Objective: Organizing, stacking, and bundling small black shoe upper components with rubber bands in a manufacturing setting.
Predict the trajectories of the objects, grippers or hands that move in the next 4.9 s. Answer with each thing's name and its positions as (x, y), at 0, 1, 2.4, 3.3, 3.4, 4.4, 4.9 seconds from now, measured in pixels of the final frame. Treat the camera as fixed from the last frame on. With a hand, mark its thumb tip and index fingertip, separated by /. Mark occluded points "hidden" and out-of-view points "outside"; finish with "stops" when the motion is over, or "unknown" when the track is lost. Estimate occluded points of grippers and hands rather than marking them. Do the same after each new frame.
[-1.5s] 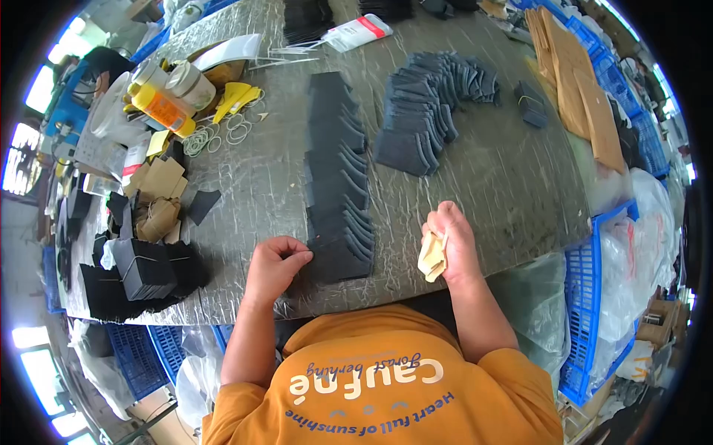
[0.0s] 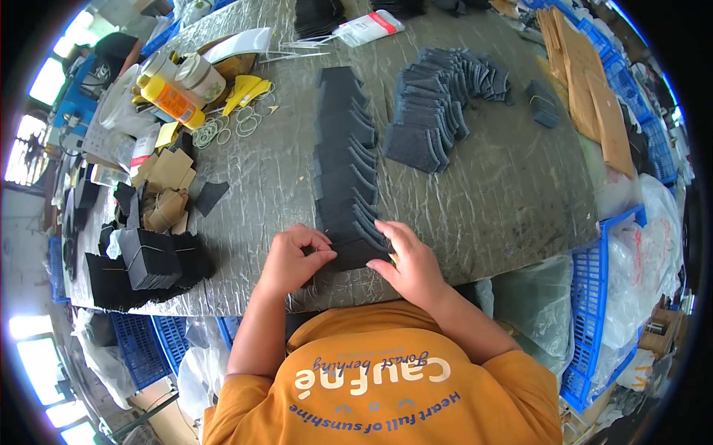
crumpled tan backing paper wad: (394, 258) (378, 286) hidden hidden hidden (361, 251) (373, 284)
black shoe upper piece: (358, 251) (412, 167) (412, 167) (412, 167) (412, 167) hidden hidden
black shoe upper piece: hidden hidden (347, 251) (350, 250) (351, 249) (413, 164) (413, 164)
slim brown hand tool: hidden (340, 293) hidden hidden hidden (332, 273) (332, 285)
left hand: (329, 254)/(324, 250) (345, 253)/(353, 242) (318, 242)/(315, 244) (323, 242)/(319, 242) (323, 242)/(318, 241) (342, 223)/(336, 219) (341, 231)/(345, 234)
right hand: (375, 258)/(378, 234) (349, 275)/(351, 279) (390, 273)/(392, 269) (388, 277)/(387, 273) (387, 277)/(386, 275) (341, 262)/(339, 257) (342, 270)/(340, 268)

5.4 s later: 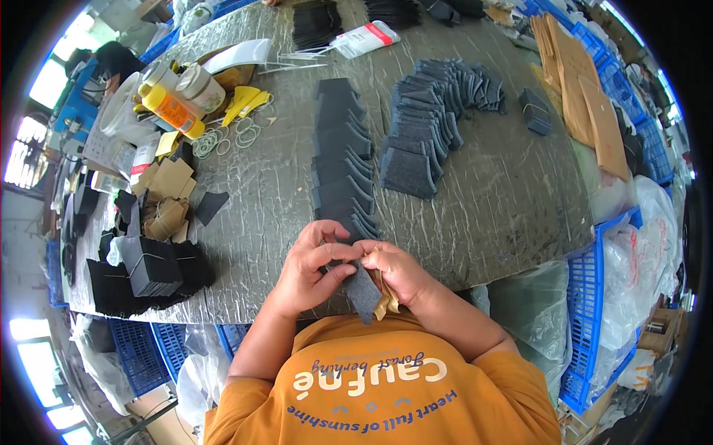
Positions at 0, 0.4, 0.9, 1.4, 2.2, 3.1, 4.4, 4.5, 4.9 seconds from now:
crumpled tan backing paper wad: (385, 296) (432, 247) (439, 262) hidden hidden (418, 249) hidden hidden hidden
black shoe upper piece: (361, 291) (340, 245) (347, 248) (345, 247) (399, 171) (405, 181) (405, 181) (405, 181) hidden
black shoe upper piece: hidden hidden hidden hidden hidden (347, 237) (346, 241) (345, 241) (386, 199)
slim brown hand tool: hidden hidden hidden hidden (318, 277) (305, 277) hidden hidden (308, 267)
left hand: (351, 268)/(351, 254) (306, 235)/(303, 236) (319, 241)/(316, 242) (319, 238)/(316, 239) (325, 229)/(316, 208) (317, 238)/(311, 240) (319, 239)/(312, 237) (319, 237)/(312, 234) (317, 221)/(308, 232)
right hand: (360, 260)/(351, 261) (445, 214)/(443, 216) (438, 232)/(449, 225) (382, 279)/(369, 268) (392, 206)/(392, 191) (426, 216)/(427, 213) (375, 273)/(366, 262) (371, 273)/(365, 259) (403, 205)/(410, 183)

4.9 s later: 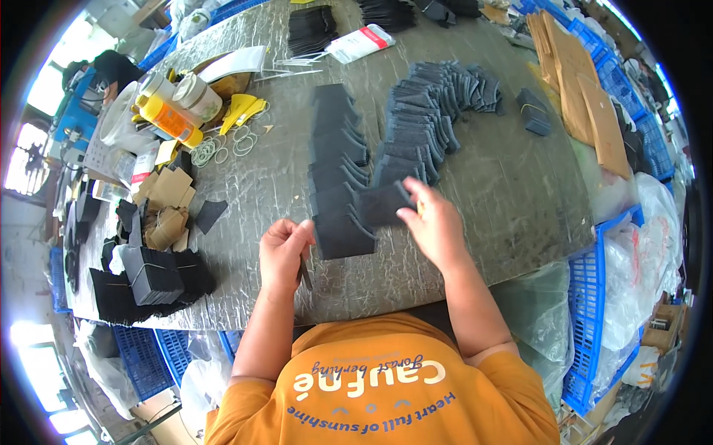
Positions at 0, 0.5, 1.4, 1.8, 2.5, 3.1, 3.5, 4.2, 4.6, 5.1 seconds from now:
crumpled tan backing paper wad: hidden (359, 278) (420, 257) (414, 259) (386, 248) (364, 265) (374, 294) (412, 253) (428, 253) (401, 259)
black shoe upper piece: (382, 205) (397, 194) (397, 194) (397, 194) (397, 194) hidden hidden hidden hidden hidden
black shoe upper piece: hidden hidden (342, 242) (345, 242) (351, 240) (392, 195) stops
black shoe upper piece: hidden hidden hidden hidden hidden hidden (340, 291) (343, 233) stops
slim brown hand tool: (305, 274) hidden hidden hidden hidden hidden (333, 292) hidden hidden hidden
left hand: (314, 228)/(305, 239) (349, 252)/(340, 248) (313, 237)/(311, 237) (318, 237)/(314, 237) (326, 237)/(322, 235) (345, 228)/(337, 227) (342, 240)/(347, 247) (311, 238)/(309, 238) (314, 226)/(312, 227) (316, 225)/(315, 223)
right hand: (399, 210)/(406, 188) (339, 288)/(332, 283) (433, 220)/(433, 219) (409, 231)/(411, 229) (367, 250)/(368, 234) (344, 272)/(341, 269) (348, 278)/(345, 278) (422, 224)/(418, 228) (428, 227)/(440, 219) (389, 260)/(383, 245)

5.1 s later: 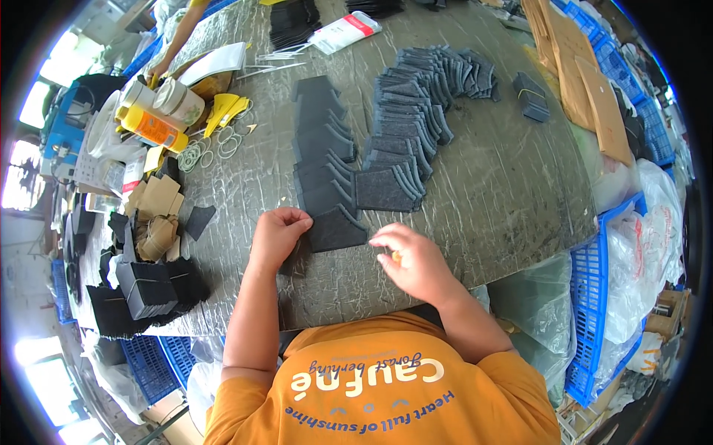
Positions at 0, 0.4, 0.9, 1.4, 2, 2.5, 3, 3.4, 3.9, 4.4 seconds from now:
crumpled tan backing paper wad: (396, 257) hidden hidden hidden (358, 273) (371, 302) (435, 244) (433, 263) hidden hidden
black shoe upper piece: (336, 231) (335, 230) (373, 195) (390, 166) stops
black shoe upper piece: hidden hidden hidden hidden (328, 280) (337, 293) (324, 252) (332, 262) stops
slim brown hand tool: hidden hidden (292, 262) (331, 322) (314, 294) (301, 273) hidden hidden hidden hidden
left hand: (307, 224)/(306, 222) (311, 222)/(306, 220) (299, 211)/(302, 221) (333, 316)/(366, 298) (355, 308)/(332, 243) (324, 273)/(323, 253) (289, 257)/(286, 256) (305, 254)/(302, 255) stops
right hand: (383, 258)/(376, 243) (372, 262)/(360, 249) (390, 200)/(389, 171) (336, 203)/(329, 174) (338, 289)/(339, 288) (349, 282)/(342, 281) (453, 209)/(448, 206) (433, 238)/(445, 226) (373, 292)/(362, 282) (367, 292)/(357, 281)

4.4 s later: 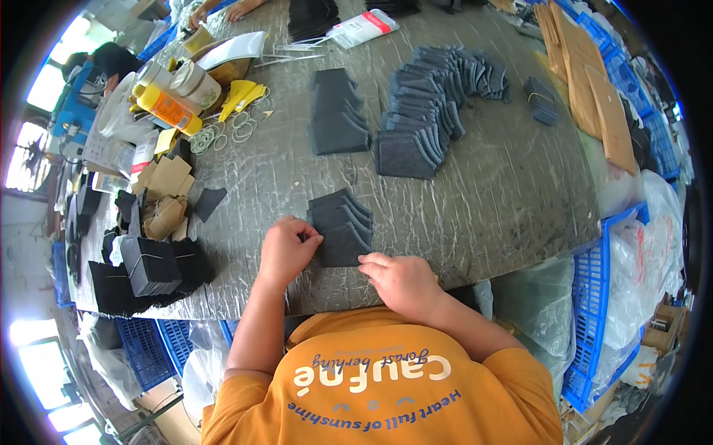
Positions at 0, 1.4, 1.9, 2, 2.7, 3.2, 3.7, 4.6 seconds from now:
crumpled tan backing paper wad: hidden (384, 282) (430, 243) (423, 247) hidden hidden hidden (390, 283)
black shoe upper piece: (340, 248) (405, 165) (405, 165) (405, 165) (405, 165) (405, 165) hidden hidden
black shoe upper piece: hidden (358, 282) (335, 234) (338, 234) (337, 234) (340, 231) (399, 170) (399, 170)
left hand: (315, 239)/(308, 237) (350, 260)/(346, 252) (304, 229)/(299, 228) (308, 225)/(304, 226) (309, 225)/(307, 225) (316, 223)/(309, 221) (332, 218)/(326, 210) (353, 254)/(350, 240)
right hand: (373, 281)/(364, 270) (363, 251)/(355, 254) (447, 201)/(444, 203) (425, 214)/(432, 210) (369, 268)/(359, 254) (366, 261)/(361, 242) (369, 225)/(367, 211) (369, 251)/(360, 253)

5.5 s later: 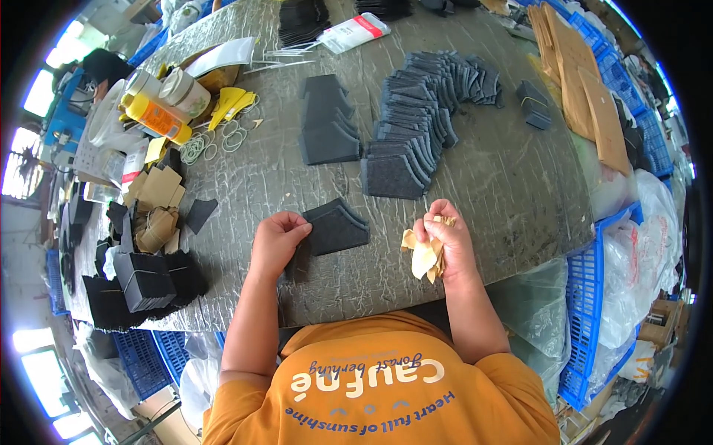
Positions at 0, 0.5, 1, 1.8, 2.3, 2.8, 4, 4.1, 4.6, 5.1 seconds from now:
crumpled tan backing paper wad: (424, 254) (402, 241) (380, 229) (369, 292) (419, 270) (435, 283) hidden hidden hidden hidden
black shoe upper piece: (336, 234) (335, 233) (343, 234) (393, 182) stops
black shoe upper piece: hidden hidden hidden (333, 288) (394, 233) (406, 259) (332, 261) stops
left hand: (306, 228)/(304, 228) (307, 227)/(304, 227) (318, 230)/(312, 232) (329, 223)/(340, 232) (345, 258)/(338, 253) (381, 266)/(384, 264) (309, 249)/(305, 250) (310, 249)/(306, 250) (312, 248)/(307, 248) (314, 246)/(309, 243)
right hand: (426, 225)/(433, 213) (379, 266)/(361, 250) (362, 234)/(363, 215) (335, 276)/(332, 273) (425, 234)/(412, 220) (436, 245)/(428, 242) (525, 241)/(529, 235) (474, 248)/(475, 244) (365, 310)/(353, 287) (351, 315)/(346, 281)

